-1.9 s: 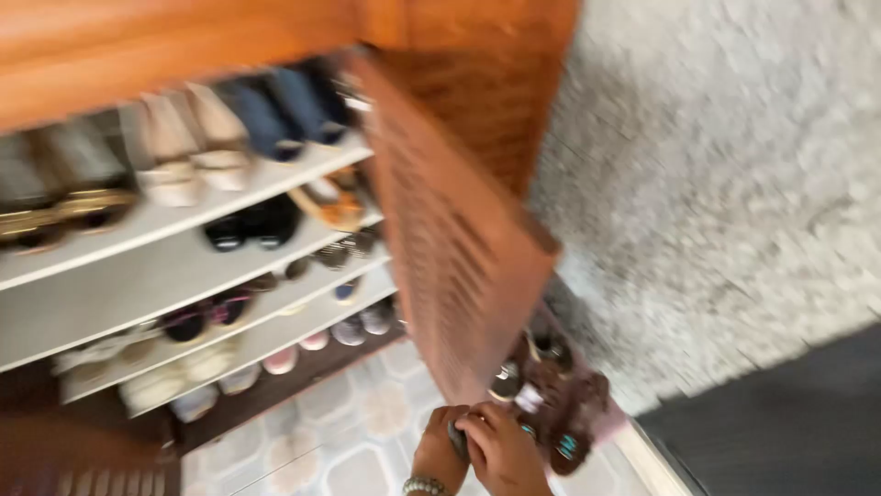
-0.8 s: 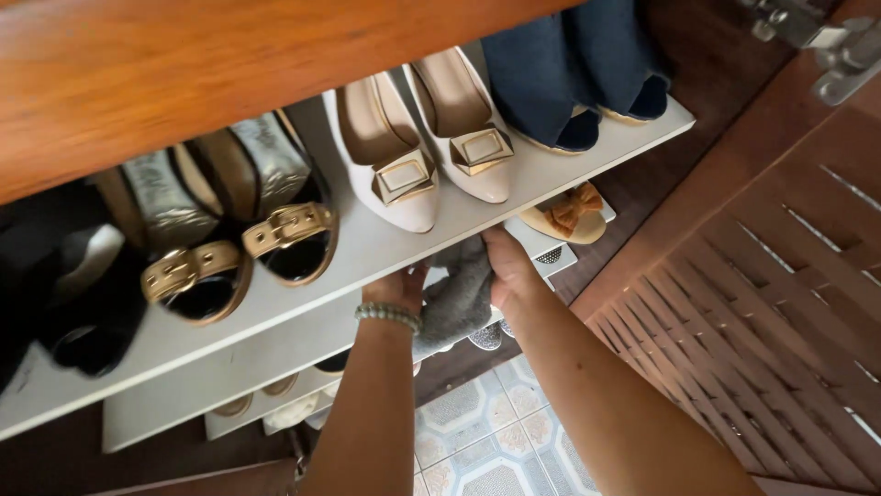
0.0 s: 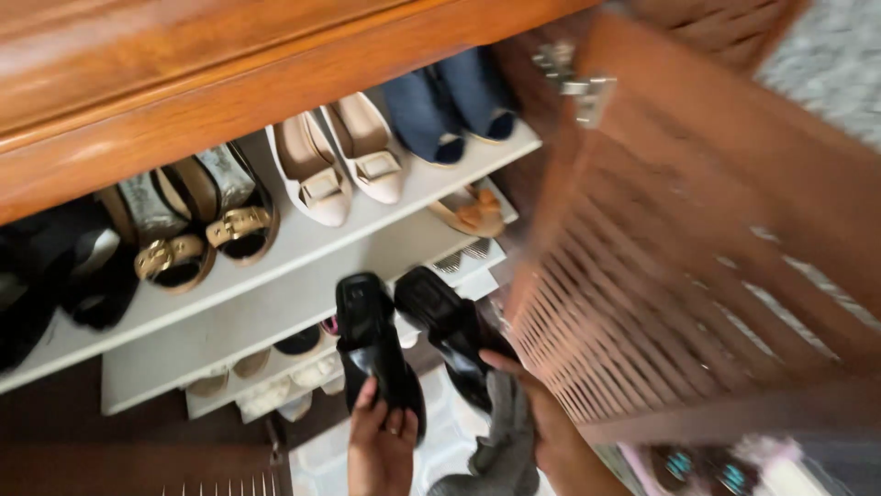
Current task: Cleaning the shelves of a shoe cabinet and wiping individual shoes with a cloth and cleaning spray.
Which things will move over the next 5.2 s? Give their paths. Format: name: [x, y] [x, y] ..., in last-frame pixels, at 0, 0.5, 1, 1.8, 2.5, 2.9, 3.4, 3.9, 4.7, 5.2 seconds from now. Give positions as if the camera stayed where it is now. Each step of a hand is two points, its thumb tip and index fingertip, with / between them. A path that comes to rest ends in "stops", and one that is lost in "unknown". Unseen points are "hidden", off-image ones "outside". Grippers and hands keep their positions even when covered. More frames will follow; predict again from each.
gray cleaning cloth: [498, 448] outside outside [763, 431] [759, 417] [799, 413] [787, 409] [785, 434] outside [509, 333]
glossy black slide sandal: [374, 351] outside outside [664, 348] [631, 359] [663, 375] [655, 387] [662, 392] [680, 403] [680, 403]
glossy black slide sandal: [454, 331] outside outside [754, 340] [741, 321] [751, 316] [723, 338] [719, 351] [758, 373] [758, 373]
left hand: [377, 404]/[370, 378] outside outside [650, 389]/[659, 399] [642, 392]/[637, 393] [669, 425]/[668, 428] [677, 403]/[661, 395] [679, 420]/[654, 404] [594, 453]/[574, 436] [466, 368]/[457, 351]
right hand: [503, 366]/[486, 351] outside outside [799, 384]/[779, 377] [760, 362]/[747, 363] [805, 347]/[786, 354] [760, 360]/[754, 364] [748, 384]/[745, 385] [629, 479]/[619, 458] [489, 288]/[492, 265]

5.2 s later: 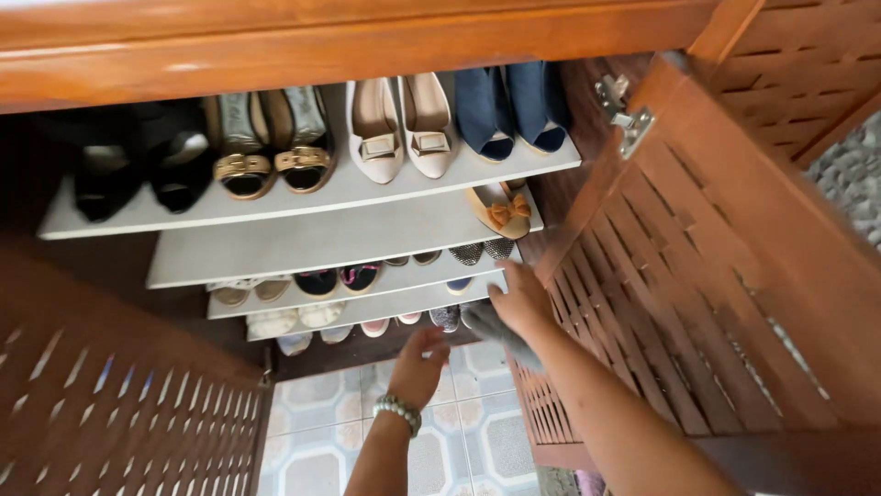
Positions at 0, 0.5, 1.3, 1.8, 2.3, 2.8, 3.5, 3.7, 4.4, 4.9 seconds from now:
gray cleaning cloth: [496, 331] [496, 258] [525, 223] [487, 373] outside outside outside outside outside outside
tan shoe with orange bow: [498, 209] [481, 209] [392, 266] [392, 351] outside outside outside outside outside outside
tan shoe with orange bow: hidden hidden hidden [457, 263] outside outside outside outside outside outside
left hand: [445, 349]/[441, 332] [453, 283]/[451, 269] [394, 282]/[378, 268] [391, 370]/[384, 352] outside outside outside/[670, 473] outside/[662, 472] outside outside
right hand: [490, 284]/[499, 264] [499, 225]/[493, 216] [476, 195]/[483, 173] [460, 333]/[475, 306] outside outside outside outside outside outside/[545, 453]

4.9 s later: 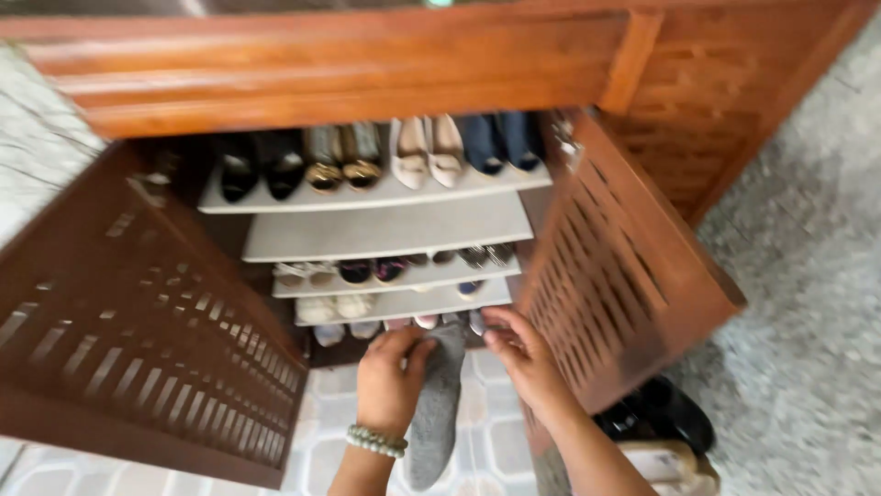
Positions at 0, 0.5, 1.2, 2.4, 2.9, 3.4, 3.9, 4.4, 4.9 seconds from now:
gray cleaning cloth: [435, 400] [340, 338] [326, 289] [371, 186] [376, 32] outside [318, 180] [282, 336] hidden
green spray bottle: hidden outside outside outside outside outside [324, 63] [327, 271] [326, 301]
left hand: [422, 336]/[413, 327] [304, 278]/[335, 265] [253, 261]/[265, 238] [318, 160]/[330, 165] [350, 11]/[347, 1] outside [348, 144]/[294, 81] [315, 317]/[336, 282] [318, 338]/[291, 313]
right hand: [486, 334]/[481, 317] [354, 307]/[360, 273] [404, 253]/[378, 245] [376, 144]/[378, 148] outside outside [272, 14]/outside [275, 209]/[263, 207] [296, 275]/[307, 272]

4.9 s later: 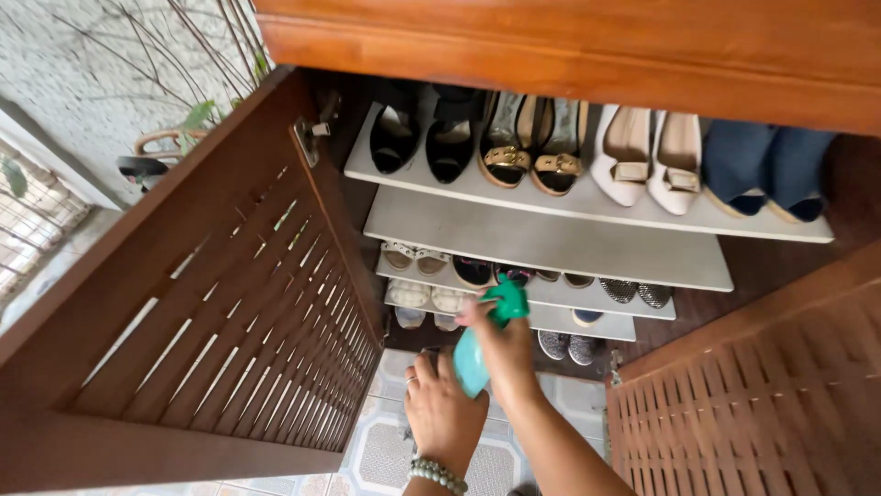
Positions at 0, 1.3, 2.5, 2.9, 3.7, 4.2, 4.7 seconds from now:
gray cleaning cloth: hidden [478, 272] [479, 315] [440, 293] [526, 230] [421, 197] hidden
green spray bottle: [485, 338] [572, 287] [512, 319] [452, 307] [428, 291] [400, 260] [402, 244]
left hand: [476, 392]/[446, 349] [481, 290]/[469, 253] [478, 325]/[482, 310] [470, 322]/[446, 294] [438, 279]/[422, 274] [415, 253]/[396, 248] [418, 240]/[393, 230]
right hand: [470, 307]/[477, 302] [574, 234]/[580, 239] [491, 278]/[498, 270] [460, 295]/[454, 265] [503, 241]/[515, 231] [420, 210]/[418, 188] unknown

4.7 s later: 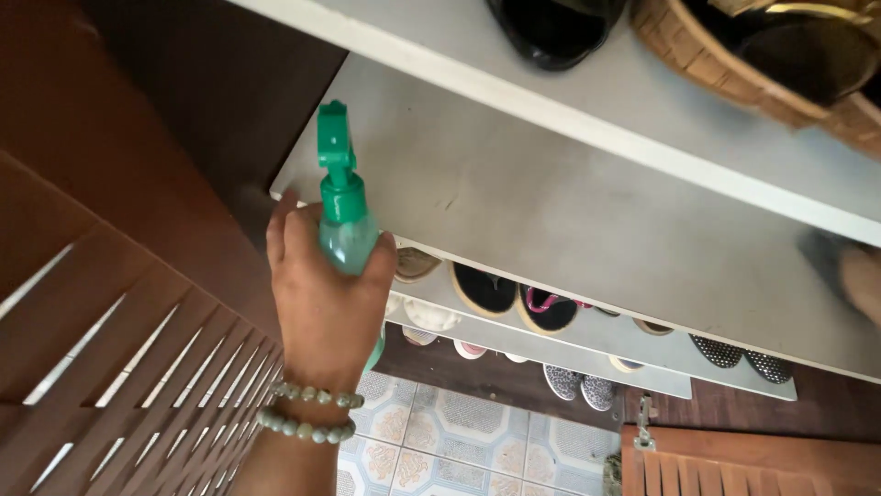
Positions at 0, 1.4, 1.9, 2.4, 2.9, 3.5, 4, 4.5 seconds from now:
gray cleaning cloth: hidden [713, 231] [495, 206] [645, 208] [553, 237] outside hidden hidden
green spray bottle: [350, 241] [361, 267] [357, 269] [356, 278] [365, 286] [696, 359] [682, 334] [665, 330]
left hand: [385, 243]/[326, 211] [388, 216]/[333, 182] [380, 219]/[325, 190] [385, 227]/[332, 196] [401, 239]/[343, 203] [761, 310]/[710, 263] [749, 263]/[698, 228] [727, 263]/[672, 233]

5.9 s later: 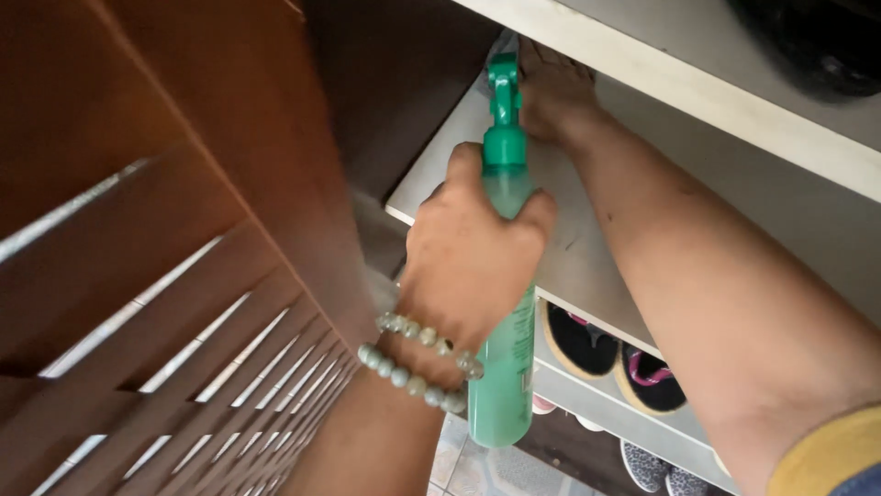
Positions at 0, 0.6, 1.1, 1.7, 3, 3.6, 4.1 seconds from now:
gray cleaning cloth: [504, 52] [874, 244] [563, 188] outside outside hidden hidden
green spray bottle: [504, 262] [588, 351] [528, 372] [653, 476] outside hidden hidden
left hand: [541, 196]/[489, 176] [643, 284]/[568, 241] [581, 306]/[514, 264] [720, 425]/[639, 363] outside unknown
right hand: [511, 87]/[531, 31] [837, 216]/[866, 193] [519, 231]/[533, 167] outside outside unknown

